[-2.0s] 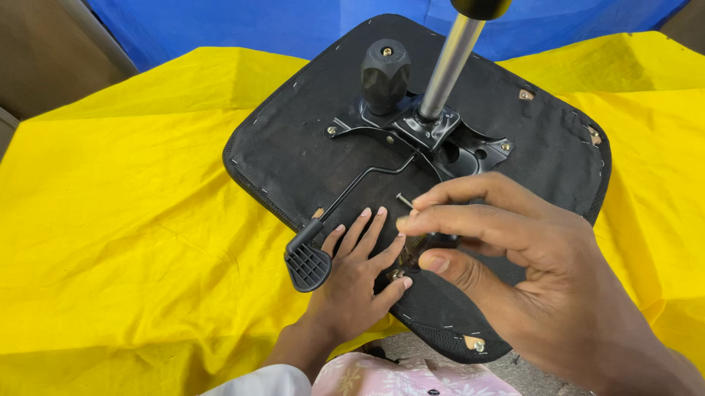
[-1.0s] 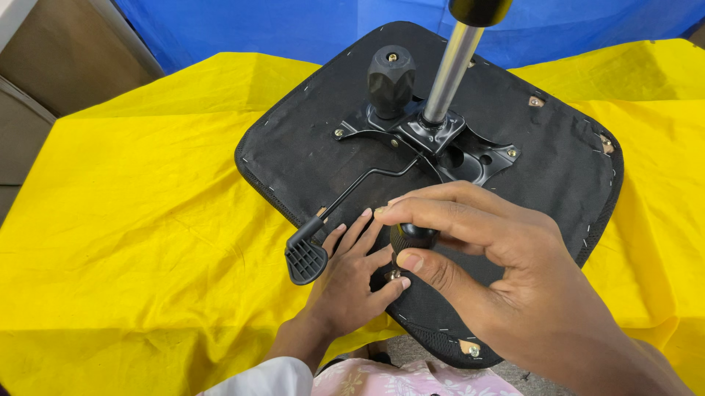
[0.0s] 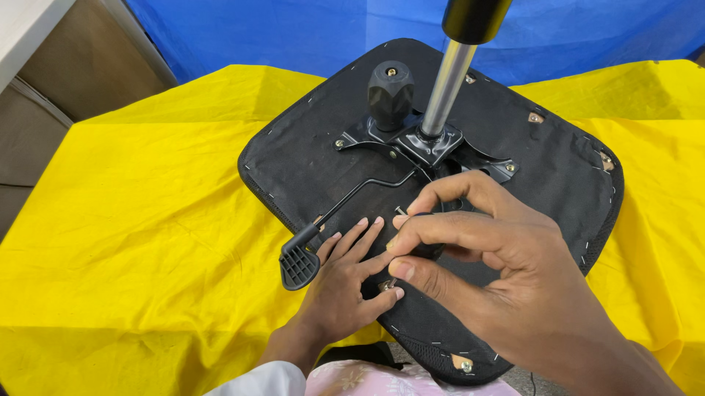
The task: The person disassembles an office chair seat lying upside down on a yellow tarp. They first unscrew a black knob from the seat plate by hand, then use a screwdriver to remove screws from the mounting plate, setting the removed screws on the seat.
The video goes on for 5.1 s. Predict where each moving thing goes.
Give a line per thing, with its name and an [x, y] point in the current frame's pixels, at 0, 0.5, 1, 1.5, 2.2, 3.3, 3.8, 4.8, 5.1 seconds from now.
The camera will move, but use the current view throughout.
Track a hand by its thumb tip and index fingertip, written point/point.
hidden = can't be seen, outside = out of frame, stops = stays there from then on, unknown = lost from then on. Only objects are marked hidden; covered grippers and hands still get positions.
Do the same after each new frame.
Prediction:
black-handled screwdriver: [416, 251] [407, 246] [394, 246] [396, 248] [370, 253] [364, 251] [349, 263] [362, 238] [383, 247]
silver screw: [389, 285] [386, 288] [380, 285] [367, 280] [335, 286] [330, 272] [332, 277] [335, 287] [337, 289]
left hand: [398, 297]/[401, 249] [399, 300]/[393, 258] [396, 302]/[399, 260] [394, 299]/[392, 251] [388, 311]/[391, 247] [389, 309]/[389, 243] [384, 296]/[390, 243] [394, 302]/[394, 250] [392, 301]/[394, 246]
right hand: [405, 266]/[399, 245] [416, 263]/[390, 226] [393, 268]/[373, 220] [386, 266]/[376, 234] [368, 274]/[364, 228] [353, 264]/[349, 231] [331, 284]/[327, 256] [371, 254]/[362, 218] [374, 263]/[389, 238]

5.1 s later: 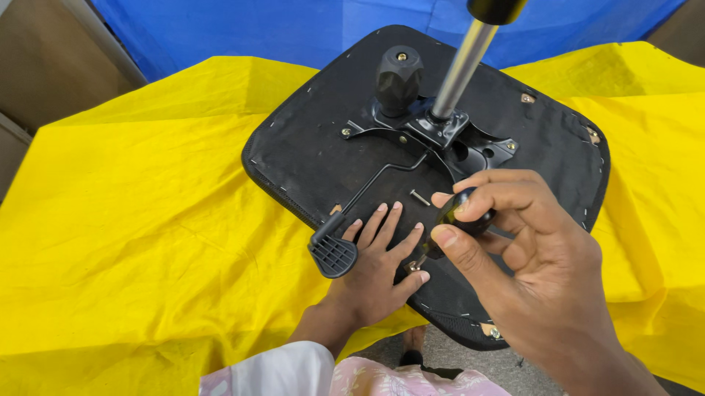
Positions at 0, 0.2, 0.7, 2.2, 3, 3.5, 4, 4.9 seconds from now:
black-handled screwdriver: [456, 220] [449, 222] [461, 224] [470, 228] [475, 230] [463, 234] [454, 228] [457, 221]
silver screw: [414, 265] [418, 267] [424, 262] [421, 264] [423, 273] [423, 270] [426, 262] [426, 246]
left hand: [424, 280]/[418, 228] [423, 280]/[418, 228] [423, 278]/[415, 228] [425, 285]/[411, 223] [426, 293]/[407, 221] stops
right hand: [448, 236]/[463, 210] [443, 241]/[454, 215] [462, 241]/[454, 202] [463, 248]/[463, 211] [467, 244]/[475, 209] [474, 257]/[455, 210] [451, 254]/[441, 206] [450, 248]/[449, 216]

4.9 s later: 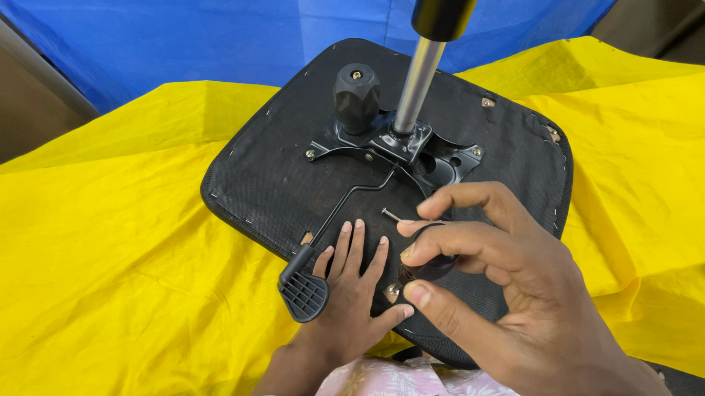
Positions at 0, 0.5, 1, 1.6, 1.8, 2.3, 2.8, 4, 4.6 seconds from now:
left hand: [410, 311]/[380, 240] [411, 312]/[380, 242] [405, 297]/[384, 238] [403, 297]/[387, 237] [400, 297]/[387, 236] [403, 295]/[388, 236] [404, 296]/[388, 237] [403, 296]/[389, 236] [409, 292]/[390, 234]
right hand: [418, 291]/[413, 258] [438, 273]/[417, 238] [436, 273]/[416, 221] [425, 279]/[418, 232] [430, 292]/[418, 244] [428, 283]/[413, 240] [442, 273]/[424, 233] [405, 280]/[408, 253] [412, 289]/[408, 250]

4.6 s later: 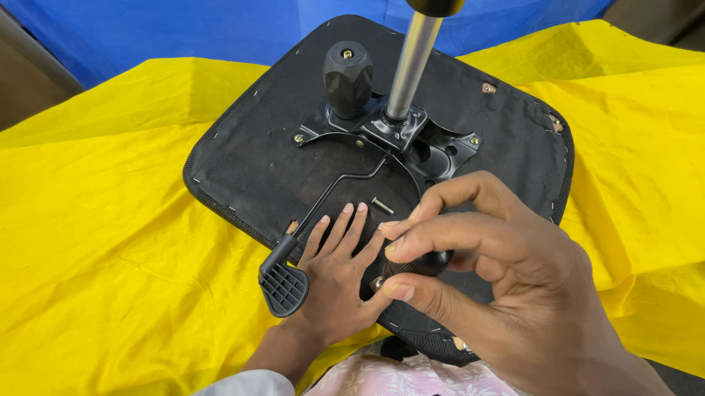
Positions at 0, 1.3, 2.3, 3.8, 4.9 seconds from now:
black-handled screwdriver: [415, 262] [393, 261] [391, 249] [400, 272] [397, 270]
silver screw: [378, 283] [373, 279] [363, 289] hidden [373, 289]
left hand: [398, 284]/[382, 224] [404, 285]/[386, 230] [398, 293]/[383, 228] [391, 292]/[383, 234] [390, 296]/[380, 265]
right hand: [394, 286]/[392, 244] [397, 293]/[384, 251] [395, 273]/[384, 245] [401, 310]/[382, 278] [395, 297]/[371, 258]

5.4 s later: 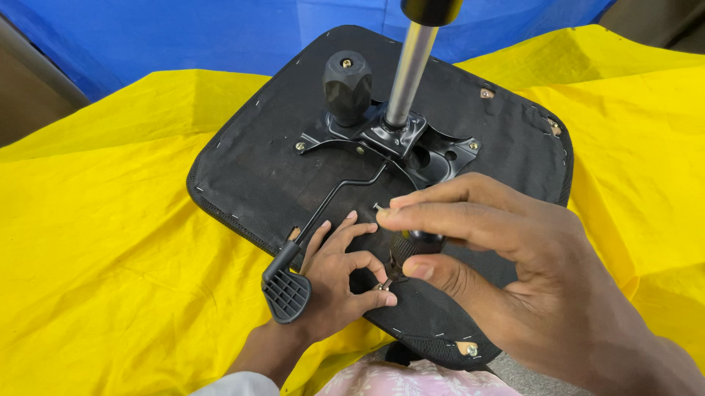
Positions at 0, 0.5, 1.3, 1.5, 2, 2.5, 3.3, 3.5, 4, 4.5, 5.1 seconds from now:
black-handled screwdriver: [412, 244] [408, 267] [402, 246] [402, 245] [414, 242] [403, 250] [405, 244] [395, 244] [390, 256] [413, 268] [418, 254]
silver screw: [383, 287] hidden hidden hidden hidden hidden hidden [387, 277] [376, 285] [386, 286] [400, 283]
left hand: [392, 308]/[379, 289] [392, 302]/[385, 271] [394, 300]/[393, 254] [392, 292]/[391, 259] [394, 297]/[381, 270] [390, 294]/[387, 247] [397, 293]/[377, 217] [396, 296]/[375, 219] [392, 300]/[385, 221] [392, 298]/[380, 219] [389, 302]/[385, 223]
right hand: [419, 272]/[399, 227] [407, 292]/[383, 251] [409, 285]/[388, 272] [387, 287]/[388, 272] [399, 278]/[398, 253] [399, 285]/[383, 247] [383, 275]/[381, 244] [403, 274]/[379, 228] [397, 298]/[381, 264] [399, 305]/[391, 259] [435, 287]/[410, 246]

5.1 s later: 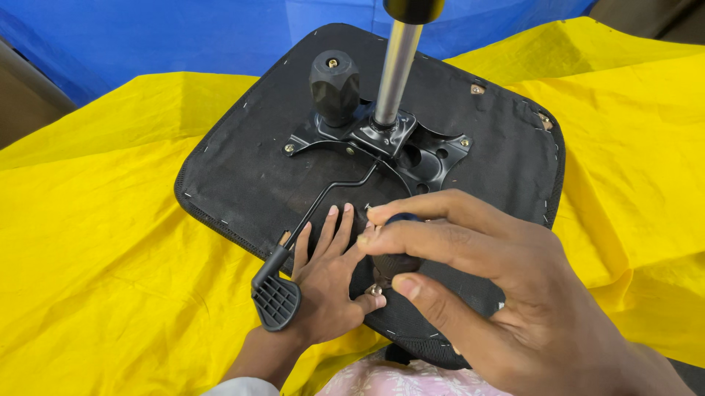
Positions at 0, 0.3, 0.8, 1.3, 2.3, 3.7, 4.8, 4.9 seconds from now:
black-handled screwdriver: [394, 259] [403, 266] [408, 253] [392, 250] [385, 242] [398, 250] [364, 263] [359, 264]
silver screw: [377, 289] [379, 288] [382, 287] [371, 289] [363, 296] [360, 300] [340, 293] [340, 293]
right hand: [413, 292]/[385, 251] [377, 302]/[370, 270] [408, 283]/[394, 247] [389, 285]/[382, 241] [406, 270]/[376, 217] [409, 270]/[390, 225] [371, 293]/[353, 261] [369, 291]/[340, 256]

